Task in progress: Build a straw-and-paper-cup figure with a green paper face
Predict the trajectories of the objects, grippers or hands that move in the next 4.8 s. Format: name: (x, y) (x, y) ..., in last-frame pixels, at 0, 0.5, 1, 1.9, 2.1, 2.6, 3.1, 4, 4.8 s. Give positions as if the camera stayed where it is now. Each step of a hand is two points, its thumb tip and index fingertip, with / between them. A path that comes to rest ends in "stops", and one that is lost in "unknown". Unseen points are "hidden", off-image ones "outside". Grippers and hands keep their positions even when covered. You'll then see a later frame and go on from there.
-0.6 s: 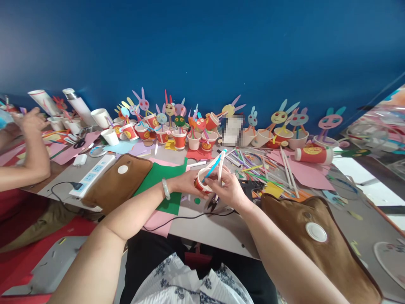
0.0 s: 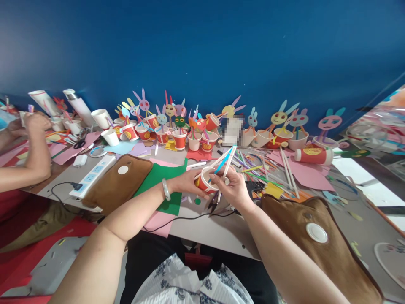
red paper cup with blue and white straws: (208, 179) (208, 182) (209, 183) (208, 182) (207, 178) (208, 182) (208, 176) (183, 150) (186, 150)
left hand: (210, 200)/(219, 173) (210, 204)/(216, 184) (211, 206)/(217, 187) (210, 201)/(216, 182) (209, 196)/(217, 175) (210, 200)/(214, 183) (210, 193)/(214, 178) (189, 154)/(185, 147) (217, 183)/(223, 176)
right hand: (211, 175)/(211, 179) (210, 177)/(207, 181) (209, 181)/(208, 185) (208, 180)/(205, 181) (211, 175)/(210, 175) (211, 178)/(210, 182) (213, 172)/(210, 169) (212, 173)/(209, 169) (234, 142)/(236, 141)

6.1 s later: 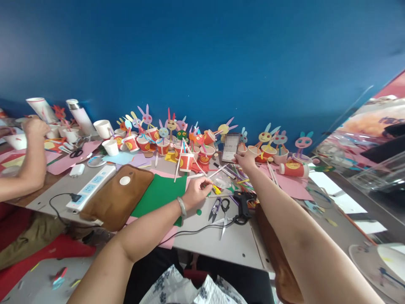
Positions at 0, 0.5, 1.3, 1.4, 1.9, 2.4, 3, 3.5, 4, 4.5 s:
smartphone showing a timer: (230, 149) (222, 163) (218, 167) (219, 168) (220, 168) stops
left hand: (212, 186)/(212, 187) (210, 177)/(209, 171) (209, 179)/(207, 179) (209, 179)/(207, 179) (209, 186)/(209, 179) (217, 188)/(211, 182) stops
right hand: (232, 152)/(233, 154) (225, 168)/(228, 171) (222, 177)/(221, 178) (221, 177)/(221, 178) (223, 176)/(222, 178) (218, 180)/(223, 179) (214, 185)/(224, 175) (214, 185)/(223, 175) (219, 185)/(223, 176) (219, 184)/(223, 177)

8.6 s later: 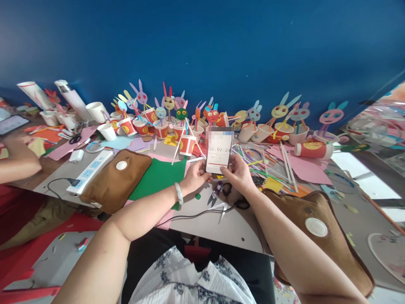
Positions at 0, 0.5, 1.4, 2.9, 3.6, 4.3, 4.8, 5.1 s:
smartphone showing a timer: (219, 152) (219, 153) (218, 153) (218, 154) (219, 156) (243, 135) (236, 127) (234, 125)
left hand: (213, 174)/(212, 167) (213, 174)/(211, 167) (216, 173)/(212, 168) (213, 174)/(211, 169) (215, 176)/(211, 170) (215, 178)/(216, 172) stops
right hand: (221, 168)/(225, 161) (221, 168)/(225, 161) (228, 162)/(221, 159) (229, 163)/(221, 160) (230, 166)/(225, 162) (249, 146)/(247, 145) (241, 135)/(238, 135) (240, 134)/(237, 134)

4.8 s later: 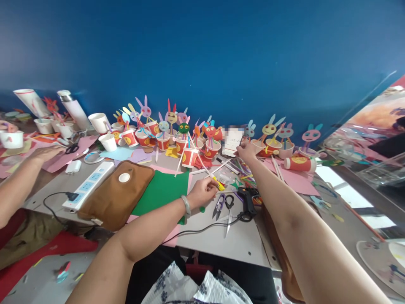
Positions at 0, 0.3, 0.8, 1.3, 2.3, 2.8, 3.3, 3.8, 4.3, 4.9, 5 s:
red paper cup with blue and white straws: (189, 156) (189, 156) (189, 156) (189, 156) (187, 156) (218, 180) (227, 181) stops
left hand: (217, 191)/(218, 187) (218, 191)/(218, 187) (217, 191)/(218, 187) (216, 185)/(215, 182) (195, 158)/(188, 154) (219, 190)/(212, 170) (217, 190)/(214, 181) (214, 185)/(210, 185) (212, 180)/(205, 190) (214, 184)/(207, 183) (214, 184)/(208, 182)
right hand: (237, 149)/(235, 149) (236, 148)/(233, 148) (233, 151)/(232, 149) (233, 156)/(231, 158) (219, 179)/(221, 180) (214, 194)/(221, 165) (223, 185)/(228, 178) (221, 187)/(226, 178) (218, 189)/(225, 181) stops

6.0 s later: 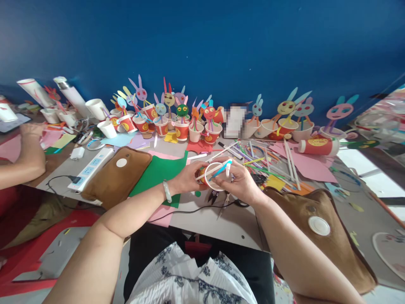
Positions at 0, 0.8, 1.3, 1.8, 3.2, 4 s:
red paper cup with blue and white straws: (215, 176) (220, 180) (220, 180) (216, 180) (221, 186) (222, 180)
left hand: (212, 188)/(213, 169) (213, 197)/(214, 176) (213, 196)/(216, 174) (212, 171)/(211, 177) (213, 200)/(221, 173) (212, 197)/(220, 176)
right hand: (214, 177)/(211, 174) (218, 176)/(220, 180) (220, 176)/(220, 180) (216, 175)/(214, 174) (215, 182)/(212, 181) (224, 177)/(224, 178)

